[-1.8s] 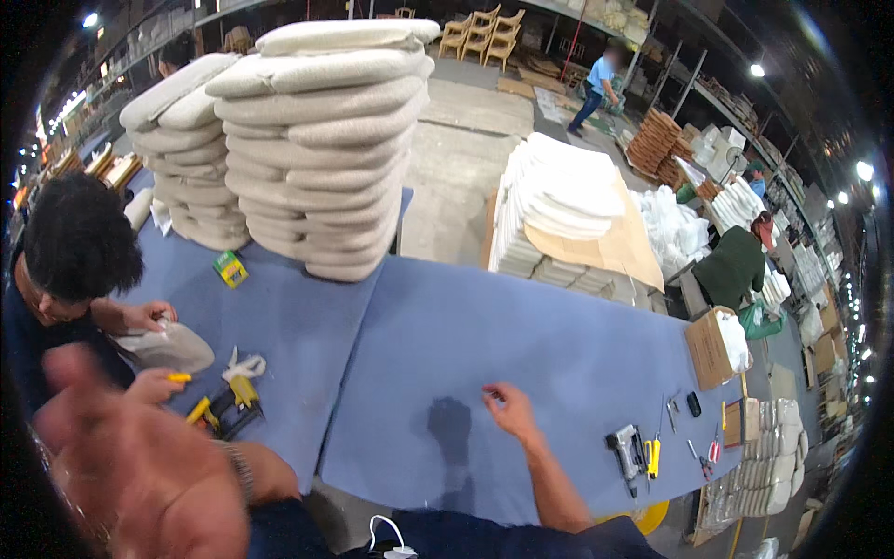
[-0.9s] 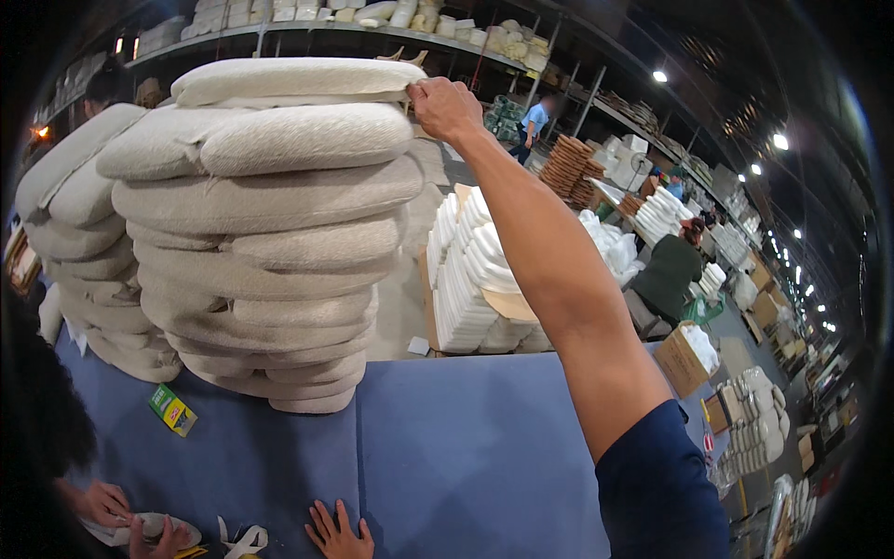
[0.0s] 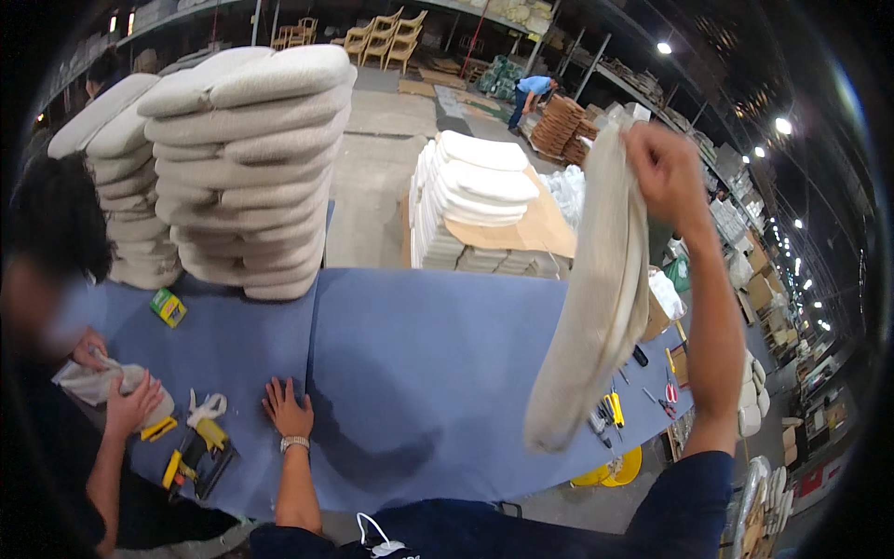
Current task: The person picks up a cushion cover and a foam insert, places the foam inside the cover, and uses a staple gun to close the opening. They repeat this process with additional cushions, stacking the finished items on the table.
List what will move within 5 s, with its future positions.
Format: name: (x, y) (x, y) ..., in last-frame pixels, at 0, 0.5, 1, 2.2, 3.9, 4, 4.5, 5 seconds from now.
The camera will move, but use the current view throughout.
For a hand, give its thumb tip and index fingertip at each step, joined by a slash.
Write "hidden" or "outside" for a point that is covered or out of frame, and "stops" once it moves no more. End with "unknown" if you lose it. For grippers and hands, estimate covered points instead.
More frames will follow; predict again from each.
beige fabric-covered cushion: (598, 293) (481, 421) (490, 469) (554, 439) (578, 438) (575, 438) (510, 415) (511, 413)
left hand: (305, 400)/(288, 382) (408, 380)/(403, 359) (494, 402)/(475, 359) (582, 413)/(554, 366) (450, 392)/(461, 388) (448, 392)/(463, 387) (489, 398)/(476, 387) (520, 401)/(487, 395)
right hand: (629, 133)/(637, 142) (499, 419)/(516, 422) (691, 490)/(694, 467) (725, 402)/(728, 383) (635, 466)/(633, 419) (634, 471)/(632, 426) (546, 450)/(531, 418) (520, 391)/(503, 376)

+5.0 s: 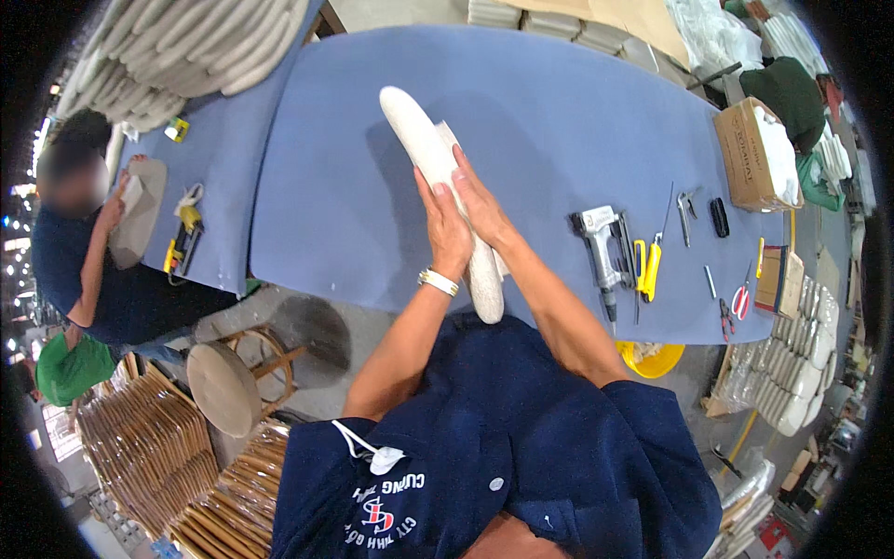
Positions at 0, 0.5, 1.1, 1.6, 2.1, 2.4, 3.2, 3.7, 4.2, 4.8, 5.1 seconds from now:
beige fabric-covered cushion: (450, 200) (452, 199) (422, 256) (397, 200) (375, 154) (378, 133) (430, 113) (433, 186) (434, 237) (435, 235) (412, 220)
left hand: (440, 181)/(415, 167) (449, 230)/(458, 220) (403, 228)/(322, 155) (390, 214)/(341, 121) (348, 87)/(365, 68) (370, 84)/(319, 63) (440, 161)/(399, 121) (373, 193)/(386, 199) (404, 222)/(403, 217) (415, 162)/(419, 165) (371, 179)/(387, 168)
right hand: (458, 169)/(457, 146) (492, 242)/(482, 205) (441, 108)/(393, 116) (380, 64)/(357, 114) (336, 48)/(319, 69) (344, 14)/(325, 40) outside (435, 5)/(409, 29) (440, 118)/(438, 91) (454, 111)/(456, 109) (420, 71)/(411, 77)

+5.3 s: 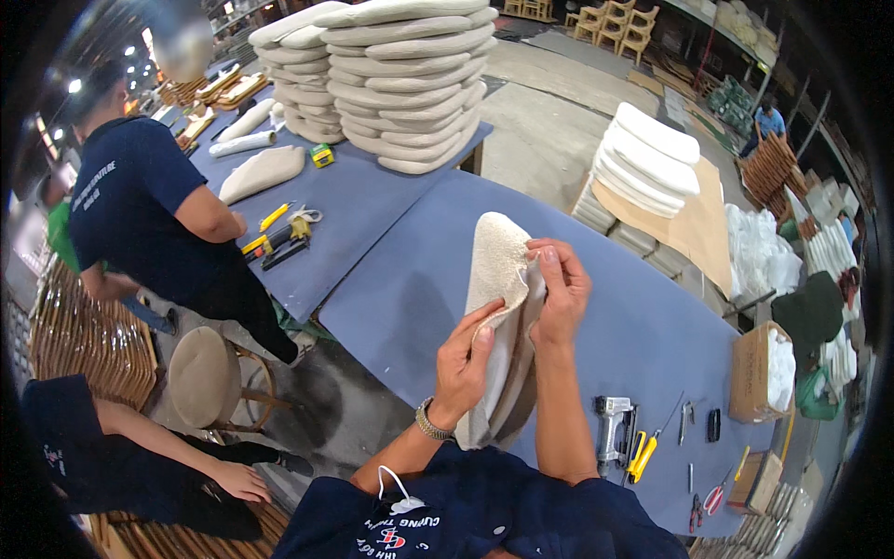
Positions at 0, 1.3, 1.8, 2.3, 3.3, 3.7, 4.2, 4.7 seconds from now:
beige fabric-covered cushion: (500, 333) (472, 314) (496, 352) (496, 372) (522, 331) (527, 340) (539, 341) (537, 341)
silver pneumatic staple gun: (615, 429) (615, 429) (615, 429) (615, 429) (615, 429) (615, 429) (615, 429) (623, 395)
left hand: (485, 326)/(501, 312) (459, 267)/(451, 233) (482, 307)/(478, 334) (522, 290)/(521, 299) (523, 288)/(537, 297) (561, 281)/(570, 283) (563, 293)/(568, 284) (560, 305)/(570, 279)
right hand: (546, 251)/(533, 249) (494, 213)/(484, 229) (545, 209)/(540, 226) (547, 263)/(539, 268) (566, 287)/(551, 296) (568, 298)/(558, 306) (610, 392)/(617, 387) (607, 404)/(630, 380)

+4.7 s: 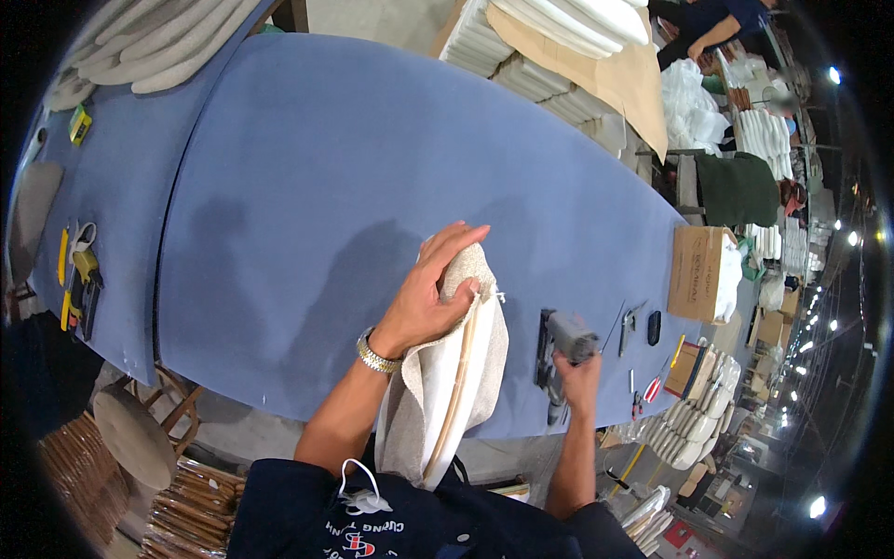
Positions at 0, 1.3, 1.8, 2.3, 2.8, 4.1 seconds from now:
beige fabric-covered cushion: (447, 366) (442, 366) (443, 361) (444, 364) (443, 362) (383, 374)
silver pneumatic staple gun: (564, 352) (543, 307) (538, 315) (536, 308) (524, 282) (531, 346)
left hand: (471, 284)/(482, 230) (495, 234)/(503, 249) (496, 227)/(492, 257) (493, 207)/(498, 252) (489, 199)/(481, 238) (379, 225)/(325, 206)
right hand: (544, 362)/(569, 322) (544, 353)/(514, 260) (534, 357)/(515, 266) (534, 344)/(508, 256) (534, 328)/(498, 243) (506, 357)/(522, 338)

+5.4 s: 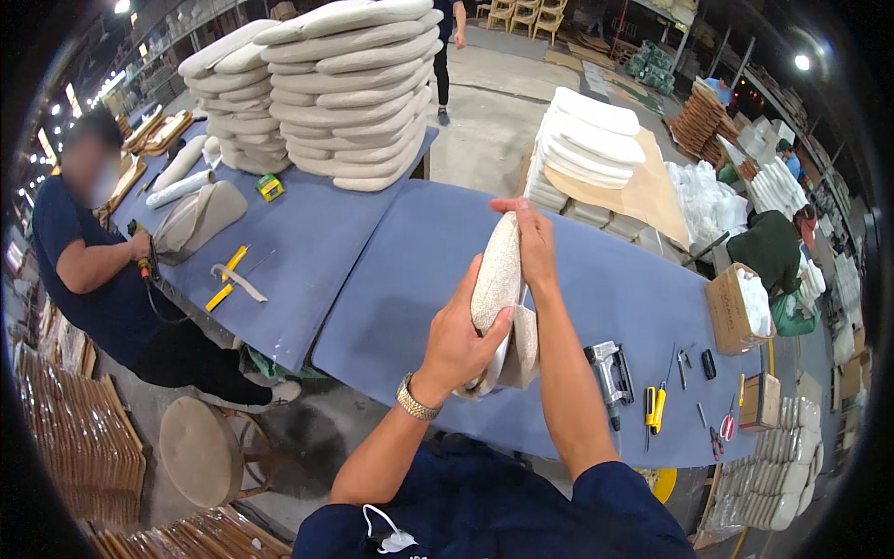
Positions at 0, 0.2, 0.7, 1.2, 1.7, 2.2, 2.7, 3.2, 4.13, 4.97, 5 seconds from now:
beige fabric-covered cushion: (500, 305) (488, 305) (497, 295) (489, 343) (454, 349) (476, 345) (483, 344) (549, 276) (495, 314) (473, 312) (473, 312)
left hand: (505, 310)/(478, 258) (490, 343)/(459, 274) (483, 259)/(494, 237) (484, 363)/(484, 322) (457, 349)/(441, 328) (482, 377)/(456, 332) (501, 345)/(466, 316) (534, 342)/(512, 276) unknown
right hand: (521, 198)/(493, 210) (526, 221)/(497, 221) (539, 224)/(527, 211) (536, 326)/(528, 305) (483, 361)/(492, 345) (485, 267)/(479, 255) (481, 253)/(472, 265) (586, 163)/(576, 181) (468, 200)/(488, 192) (428, 210)/(447, 196) (427, 210)/(446, 197)

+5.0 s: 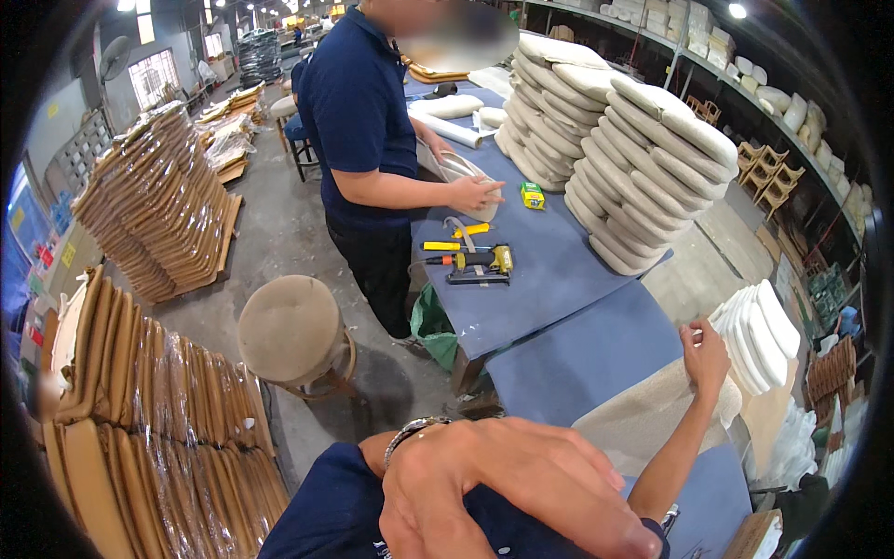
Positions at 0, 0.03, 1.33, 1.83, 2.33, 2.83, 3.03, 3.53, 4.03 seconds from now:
beige fabric-covered cushion: (654, 416) (654, 416) (710, 462) (656, 410) (646, 402) (638, 418) (627, 456) (638, 458) (661, 454)
left hand: outside outside (699, 437)/(714, 404) (680, 319)/(673, 328) (680, 295)/(670, 316) (615, 397)/(625, 410) (618, 431)/(621, 445) (706, 379)/(704, 375) (680, 417)/(698, 413)
right hand: (684, 330)/(695, 328) (684, 329)/(694, 328) (746, 426)/(742, 409) (627, 530)/(648, 524) (653, 465)/(675, 438) (703, 420)/(701, 413) (686, 424)/(680, 420) (677, 428)/(668, 429) (696, 422)/(686, 424)

